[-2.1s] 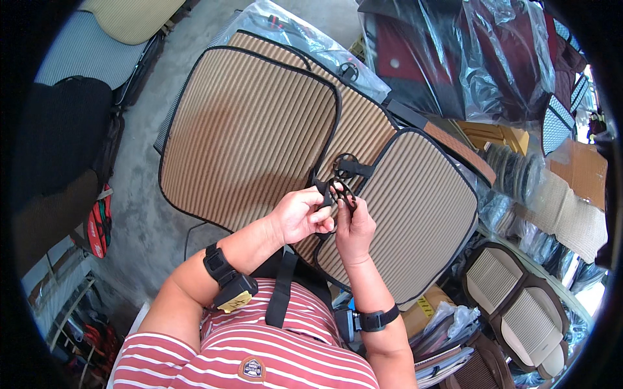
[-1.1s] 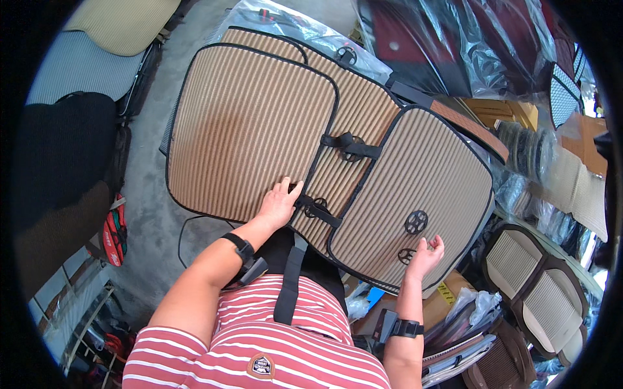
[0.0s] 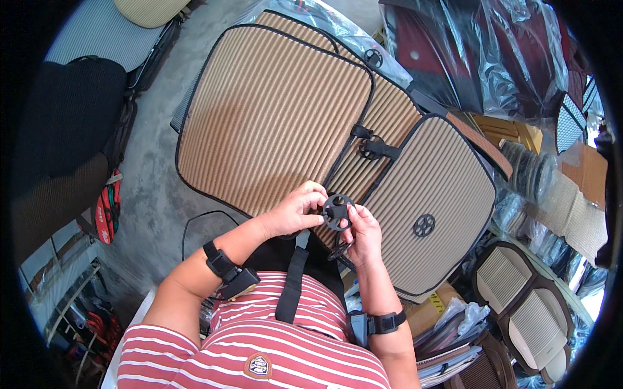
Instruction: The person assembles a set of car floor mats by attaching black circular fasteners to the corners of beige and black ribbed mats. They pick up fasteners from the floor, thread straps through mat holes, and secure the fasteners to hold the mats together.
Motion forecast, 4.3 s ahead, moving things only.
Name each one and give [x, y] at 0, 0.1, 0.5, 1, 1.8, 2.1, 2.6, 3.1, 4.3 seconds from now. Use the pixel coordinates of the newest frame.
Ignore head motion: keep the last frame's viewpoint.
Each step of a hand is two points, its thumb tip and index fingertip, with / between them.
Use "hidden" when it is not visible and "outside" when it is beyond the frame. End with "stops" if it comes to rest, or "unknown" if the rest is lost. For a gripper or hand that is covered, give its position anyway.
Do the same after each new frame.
square beige ribbed mat: [271, 122] [271, 123] [272, 124] [273, 130] [277, 131] [274, 131] [264, 124] [260, 124] [379, 195]
black circular fastener: [337, 211] [338, 211] [342, 208] [336, 211] [331, 226] [330, 229] [345, 220] [343, 228] hidden
black circular fastener: [340, 251] [339, 251] [342, 246] hidden hidden hidden [344, 241] [348, 243] [415, 269]
left hand: [323, 218]/[326, 210] [324, 220]/[325, 210] [326, 209]/[321, 217] [327, 199]/[324, 211] [330, 215]/[325, 211] [332, 209]/[326, 207] [291, 175]/[286, 163] [209, 157]/[206, 147] [237, 204]/[224, 185]
right hand: [353, 207]/[349, 207] [352, 209]/[351, 207] [337, 216]/[352, 203] [335, 218]/[341, 206] [335, 223]/[339, 222] [335, 226]/[339, 222] [356, 213]/[356, 212] [353, 207]/[338, 212] [418, 236]/[416, 216]

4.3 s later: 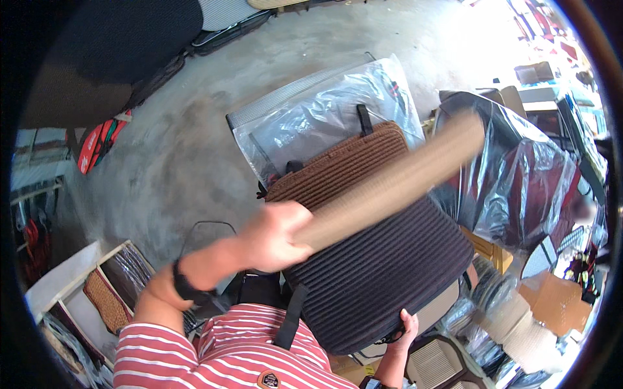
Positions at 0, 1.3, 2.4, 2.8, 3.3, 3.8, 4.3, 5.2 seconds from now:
square beige ribbed mat: [380, 272] [337, 190] stops
long folded beige ribbed mat: [389, 187] [409, 320] [408, 322] [409, 324] stops
black circular fastener: hidden [364, 356] [369, 348] [378, 349] [373, 356] [347, 378] [371, 359] [379, 359]
black circular fastener: [392, 336] [356, 362] [358, 351] [364, 360] [359, 373] [353, 388] hidden hidden
left hand: [304, 248]/[299, 228] [356, 318]/[361, 300] [372, 353]/[379, 348] [382, 350]/[383, 346] [384, 348]/[387, 346] [386, 351]/[388, 350] stops
right hand: [405, 313]/[404, 298] [386, 351]/[379, 345] [384, 350]/[375, 343] [390, 355]/[382, 352] [387, 362]/[380, 359] [359, 375]/[359, 366] [380, 364]/[379, 361] [387, 366]/[385, 363]

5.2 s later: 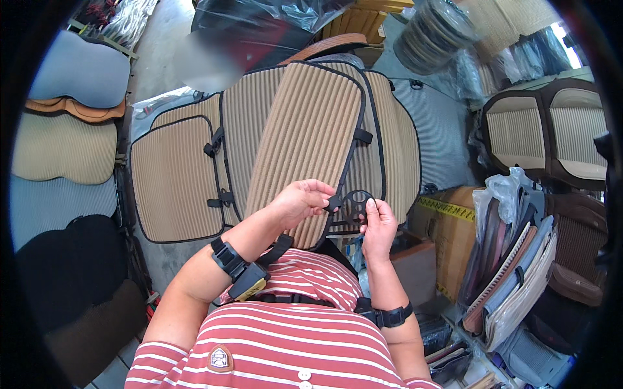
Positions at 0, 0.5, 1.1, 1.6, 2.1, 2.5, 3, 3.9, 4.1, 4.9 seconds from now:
long folded beige ribbed mat: [307, 151] [310, 154] [310, 152] [303, 150] [299, 149] [300, 147] [308, 147] [316, 149] [310, 145] [280, 139]
black circular fastener: [357, 207] [346, 198] [356, 199] [345, 205] [350, 194] [348, 194] [344, 214] [347, 223] [347, 223] hidden
black circular fastener: hidden hidden hidden [368, 240] [349, 233] [355, 233] [353, 258] [380, 230] [373, 211] [321, 158]
left hand: [327, 201]/[332, 192] [330, 196]/[331, 188] [333, 203]/[341, 190] [332, 197]/[338, 187] [339, 207]/[331, 206] [337, 214]/[332, 215] [326, 192]/[335, 193] [353, 145]/[360, 134] [341, 154]/[350, 141] [295, 159]/[313, 161]
right hand: [371, 202]/[364, 202] [358, 196]/[351, 201] [360, 189]/[353, 197] [346, 197]/[347, 206] [366, 181]/[357, 195] [366, 189]/[359, 203] [360, 202]/[353, 218] [391, 214]/[380, 218] [394, 208]/[392, 191] [335, 153]/[326, 139]

